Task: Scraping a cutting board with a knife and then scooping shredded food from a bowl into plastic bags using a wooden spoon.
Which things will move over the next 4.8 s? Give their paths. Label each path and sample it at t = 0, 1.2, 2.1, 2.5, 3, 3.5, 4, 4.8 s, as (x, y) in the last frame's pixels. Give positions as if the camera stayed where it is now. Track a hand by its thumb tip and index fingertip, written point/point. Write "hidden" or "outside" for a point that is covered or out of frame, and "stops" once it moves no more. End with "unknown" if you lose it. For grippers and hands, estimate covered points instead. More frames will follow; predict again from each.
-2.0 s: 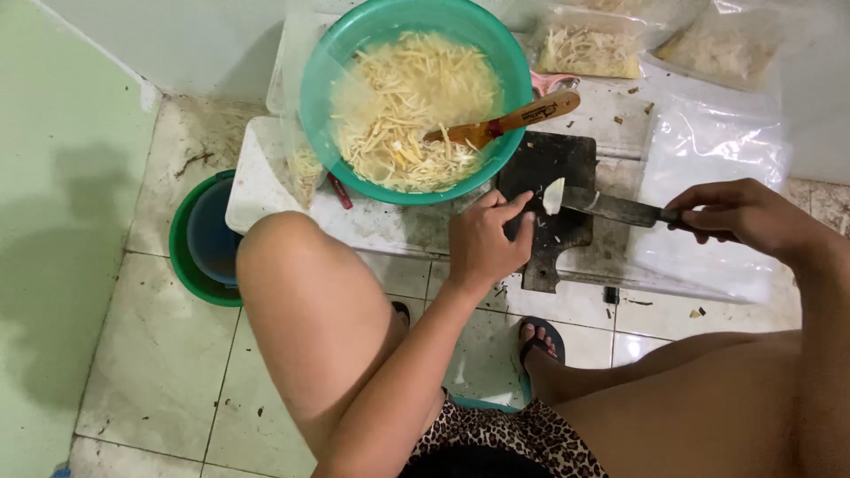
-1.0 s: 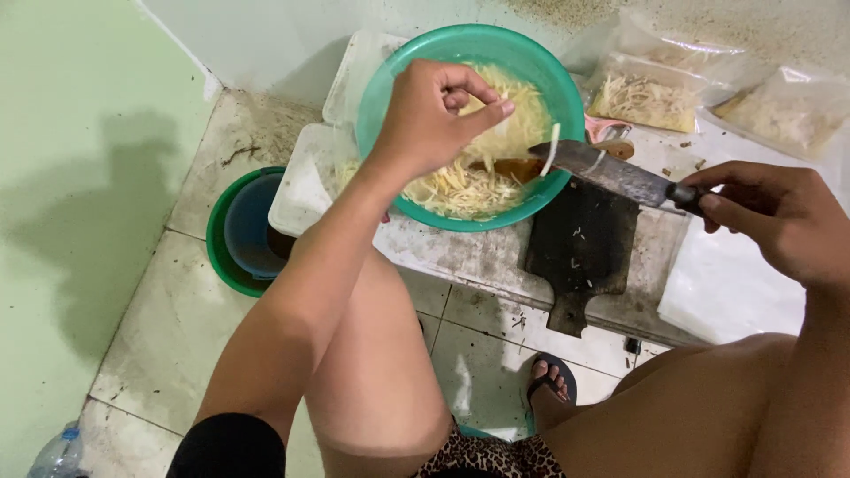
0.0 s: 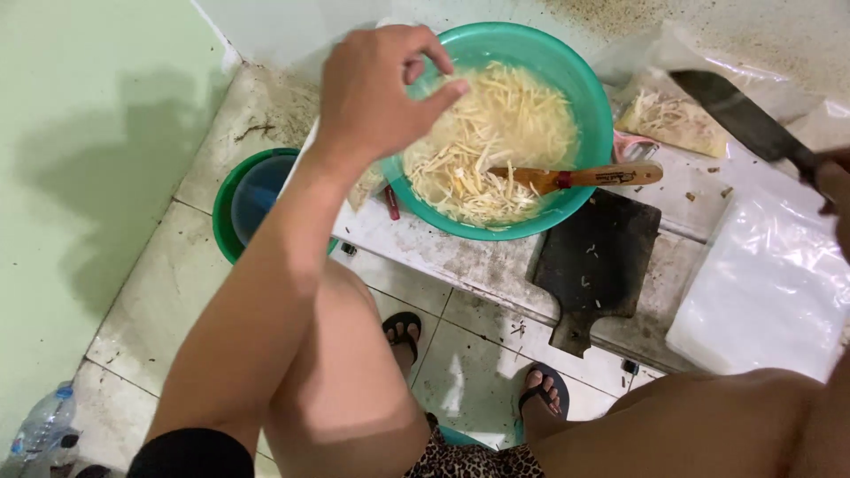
kitchen knife with dark handle: (768, 134) (689, 208) stops
clear plastic bag partly filled with shreds: (371, 175) (403, 170) (466, 196) (528, 225) (585, 230) (626, 285) (654, 262) (663, 282)
left hand: (456, 82)/(441, 77) (428, 84)/(410, 55) (461, 189)/(481, 199) (514, 253)/(525, 279) (532, 291)/(540, 317) (679, 452)/(611, 345) (758, 372)/(697, 353) (707, 316)/(746, 328)
right hand: (826, 169)/(807, 160) (691, 154)/(681, 126) (514, 305)/(531, 179) (619, 238)/(613, 195) (642, 288)/(642, 279) (693, 289)/(697, 286) (707, 280)/(714, 275) (720, 268)/(720, 265)

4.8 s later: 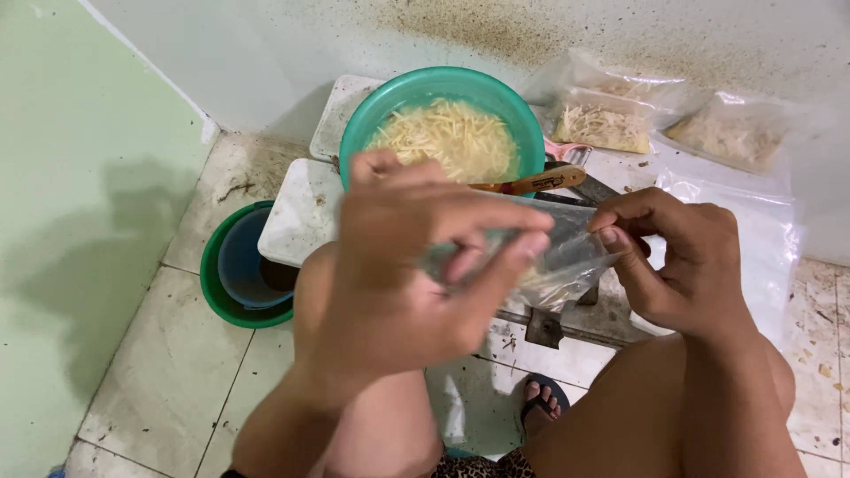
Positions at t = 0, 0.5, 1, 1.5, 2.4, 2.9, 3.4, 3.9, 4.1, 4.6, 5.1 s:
clear plastic bag partly filled with shreds: (560, 252) (548, 251) (509, 249) (481, 215) (409, 154) (363, 151) (383, 162) (361, 156) (360, 156) (345, 150) (331, 150)
wooden spoon: (521, 186) (521, 186) (521, 186) (521, 186) (521, 186) (510, 189) (505, 179) (494, 184) (493, 186) (548, 146) (496, 177)
left hand: (534, 247)/(538, 242) (530, 266)/(527, 270) (483, 219)/(458, 197) (408, 307)/(453, 264) (336, 189)/(368, 181) (299, 190)/(326, 186) (322, 190)/(335, 183) (313, 198)/(326, 186) (314, 198)/(326, 189) (299, 191)/(314, 185) (286, 195)/(316, 189)
right hand: (601, 233)/(598, 230) (594, 232)/(592, 231) (592, 227)/(590, 227) (587, 125)/(590, 125) (492, 91)/(476, 55) (531, 183)/(555, 160) (546, 173)/(542, 155) (511, 181)/(522, 168) (513, 191)/(510, 169) (562, 132)/(572, 145) (508, 167)/(516, 164)

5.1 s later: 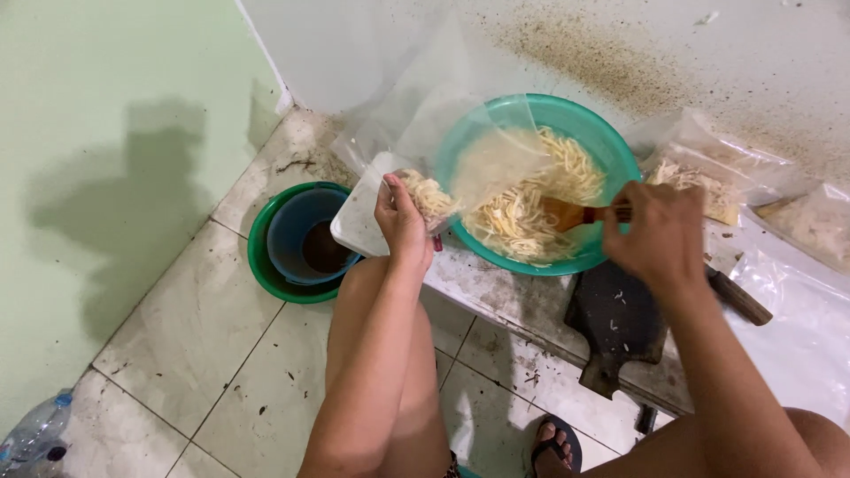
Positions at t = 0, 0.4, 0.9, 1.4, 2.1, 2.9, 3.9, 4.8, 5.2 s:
wooden spoon: (595, 214) (595, 210) (635, 209) (581, 219) (625, 213) (624, 217) (598, 218) (583, 219) (562, 216)
right hand: (613, 208)/(621, 207) (619, 206)/(624, 204) (665, 201)/(675, 209) (607, 223)/(614, 219) (660, 215)/(665, 209) (650, 220)/(660, 214) (627, 225)/(630, 217) (613, 227)/(616, 226) (545, 216)/(543, 217)

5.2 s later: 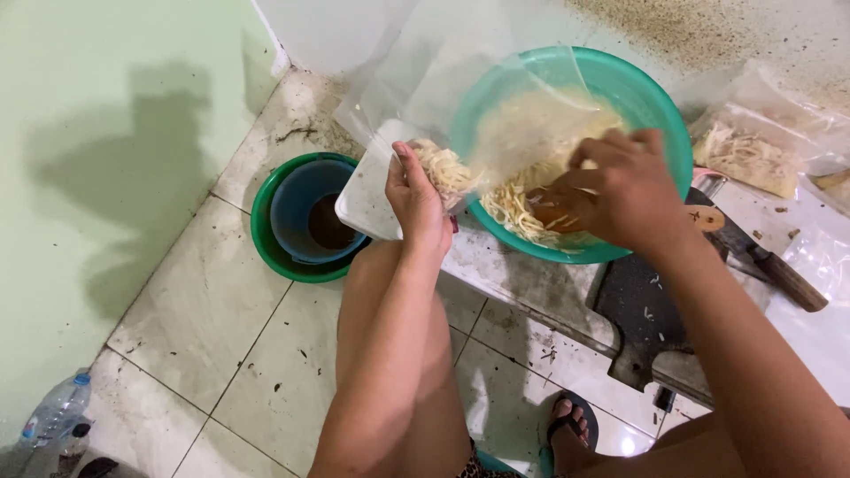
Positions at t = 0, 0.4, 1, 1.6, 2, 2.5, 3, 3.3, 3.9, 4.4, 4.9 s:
clear plastic bag partly filled with shreds: (462, 114) (449, 111) (454, 103) (454, 104) (459, 106) (441, 103) (451, 99) (454, 95) (460, 97) (464, 98) (467, 99)
pale yellow food strip: hidden hidden hidden (673, 269) (642, 272) stops
left hand: (397, 143)/(422, 147) (385, 142)/(414, 140) (388, 142)/(426, 146) (388, 140)/(428, 136) (392, 142)/(430, 137) (381, 128)/(419, 131) (381, 123)/(422, 130) (382, 125)/(421, 132) (392, 130)/(433, 133) stops
right hand: (572, 188)/(569, 190) (529, 197)/(530, 196) (615, 146)/(626, 170) (709, 282)/(705, 277) (679, 263)/(668, 251) (538, 189)/(534, 177) (483, 164)/(497, 145) (491, 161)/(504, 144) (608, 199)/(598, 191) (596, 199)/(595, 193) (585, 199)/(577, 194)

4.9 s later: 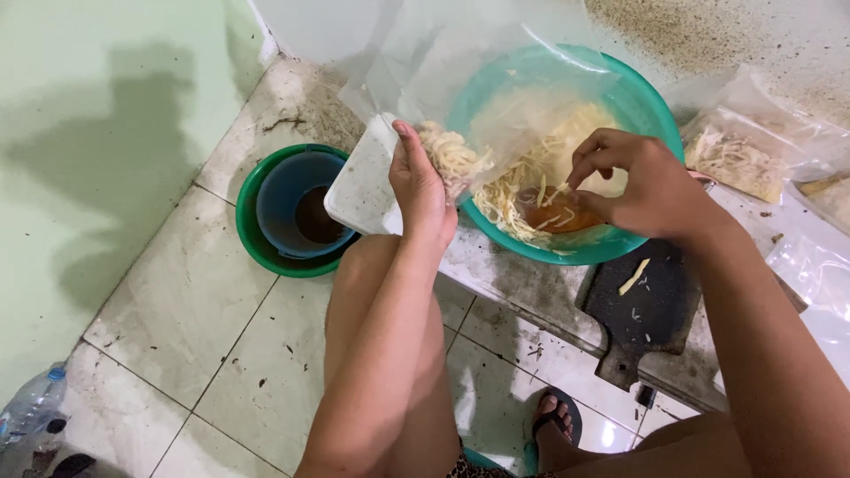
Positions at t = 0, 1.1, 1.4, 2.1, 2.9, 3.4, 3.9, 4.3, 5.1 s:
clear plastic bag partly filled with shreds: (470, 98) (474, 100) (470, 99) (473, 105) (478, 120) (441, 110) (453, 115) (464, 116) (481, 129)
wooden spoon: (595, 215) (595, 215) (595, 215) (595, 215) (622, 204) (717, 134) (640, 195) (686, 199) (672, 204)
left hand: (398, 129)/(437, 136) (402, 130)/(440, 138) (402, 132)/(439, 138) (407, 143)/(445, 147) (411, 150)/(433, 153) (381, 148)/(426, 138) (388, 148)/(431, 144) (396, 152)/(431, 158) (416, 163)/(437, 167)
right hand: (585, 203)/(576, 198) (624, 177)/(597, 147) (664, 168)/(656, 149) (674, 273)/(671, 276) (640, 209)/(650, 189) (705, 113)/(736, 119) (646, 188)/(652, 184) (689, 199)/(694, 188) (672, 196)/(668, 190)

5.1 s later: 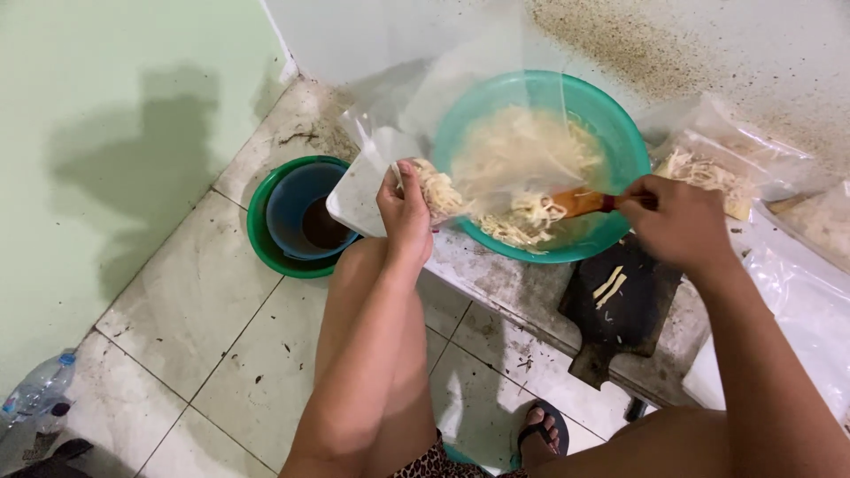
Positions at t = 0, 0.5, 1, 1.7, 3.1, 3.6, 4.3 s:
wooden spoon: (612, 203) (634, 191) (606, 209) (629, 203) (613, 201) (587, 202) (593, 207)
right hand: (629, 206)/(628, 202) (642, 194)/(655, 188) (620, 211)/(625, 206) (641, 207)/(643, 203) (625, 205)/(628, 206) (595, 203)/(607, 206) (604, 207)/(608, 209)

